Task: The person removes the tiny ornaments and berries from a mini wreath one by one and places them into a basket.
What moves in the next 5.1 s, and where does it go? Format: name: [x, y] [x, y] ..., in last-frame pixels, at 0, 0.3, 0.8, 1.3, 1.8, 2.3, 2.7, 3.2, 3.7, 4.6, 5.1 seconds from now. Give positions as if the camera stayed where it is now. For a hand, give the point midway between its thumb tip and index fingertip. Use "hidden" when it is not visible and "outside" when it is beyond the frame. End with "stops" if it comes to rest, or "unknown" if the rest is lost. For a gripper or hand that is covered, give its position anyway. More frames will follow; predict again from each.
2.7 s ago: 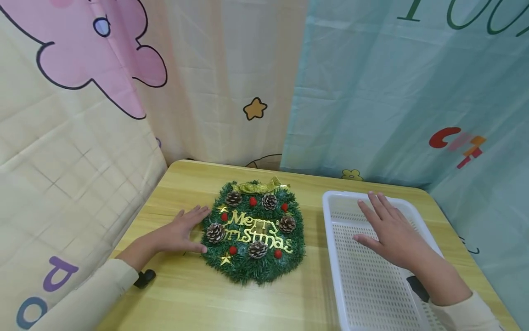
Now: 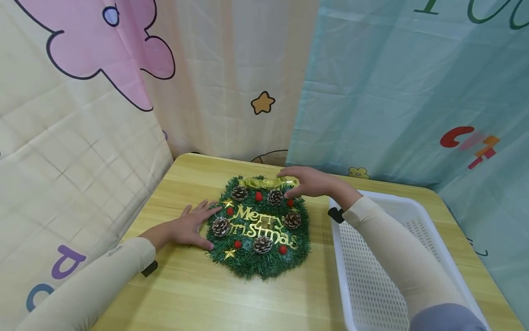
white-tipped brown pine cone: [275, 197] [275, 197] [275, 197] [274, 196] [274, 195] [274, 195] [273, 193] [272, 194] [274, 193] [286, 190] [302, 189]
right hand: [279, 187] [274, 185] [272, 188] [268, 194] [269, 196] [269, 195] [268, 193] [268, 193] [269, 192] [279, 191] [296, 189]

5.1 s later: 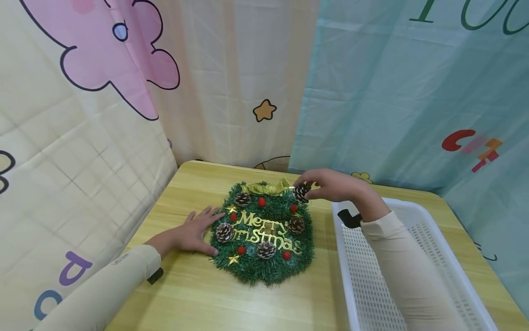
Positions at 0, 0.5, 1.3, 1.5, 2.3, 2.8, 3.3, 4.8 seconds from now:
white-tipped brown pine cone: [303, 192] [325, 194] [349, 200] [354, 203] [355, 221] [353, 225] stops
right hand: [297, 192] [321, 196] [346, 202] [351, 206] [349, 223] [349, 228] [348, 230] [344, 220]

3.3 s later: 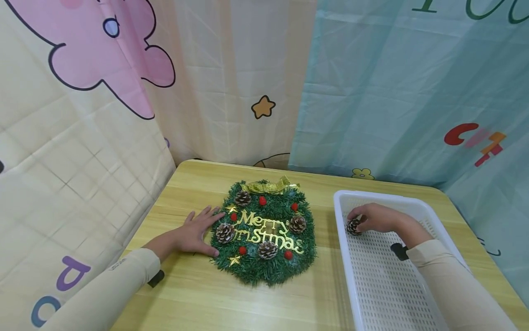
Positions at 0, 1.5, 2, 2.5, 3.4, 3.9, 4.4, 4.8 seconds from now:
right hand: [351, 228] [346, 218] [338, 218] [328, 217] [308, 218] [297, 220] [289, 220] [284, 219]

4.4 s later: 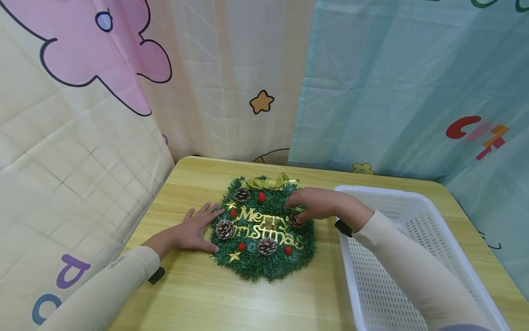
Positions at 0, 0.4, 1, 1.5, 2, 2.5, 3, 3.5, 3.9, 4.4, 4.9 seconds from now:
white-tipped brown pine cone: [297, 220] [297, 220] [297, 219] [296, 219] [296, 218] [296, 215] [299, 208] [311, 197] [330, 195] [352, 201] [369, 206]
right hand: [289, 216] [283, 216] [285, 217] [288, 220] [290, 223] [291, 220] [296, 215] [306, 204] [324, 199] [347, 202] [365, 207]

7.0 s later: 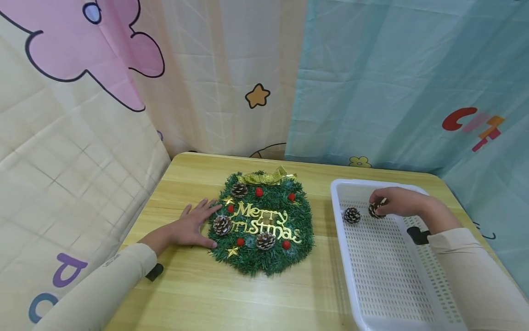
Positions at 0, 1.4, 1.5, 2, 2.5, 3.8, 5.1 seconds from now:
right hand: [372, 211] [368, 216] [368, 215] [366, 209] [349, 207] [286, 218] [258, 239]

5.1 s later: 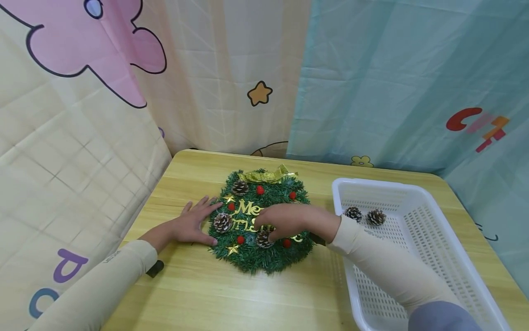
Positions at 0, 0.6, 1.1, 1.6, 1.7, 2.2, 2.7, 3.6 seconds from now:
white-tipped brown pine cone: [265, 239] [265, 241] [264, 241] [265, 239] [265, 237] [270, 232] [285, 224] [324, 213]
right hand: [259, 237] [259, 246] [259, 246] [260, 244] [260, 243] [264, 237] [278, 229] [319, 217]

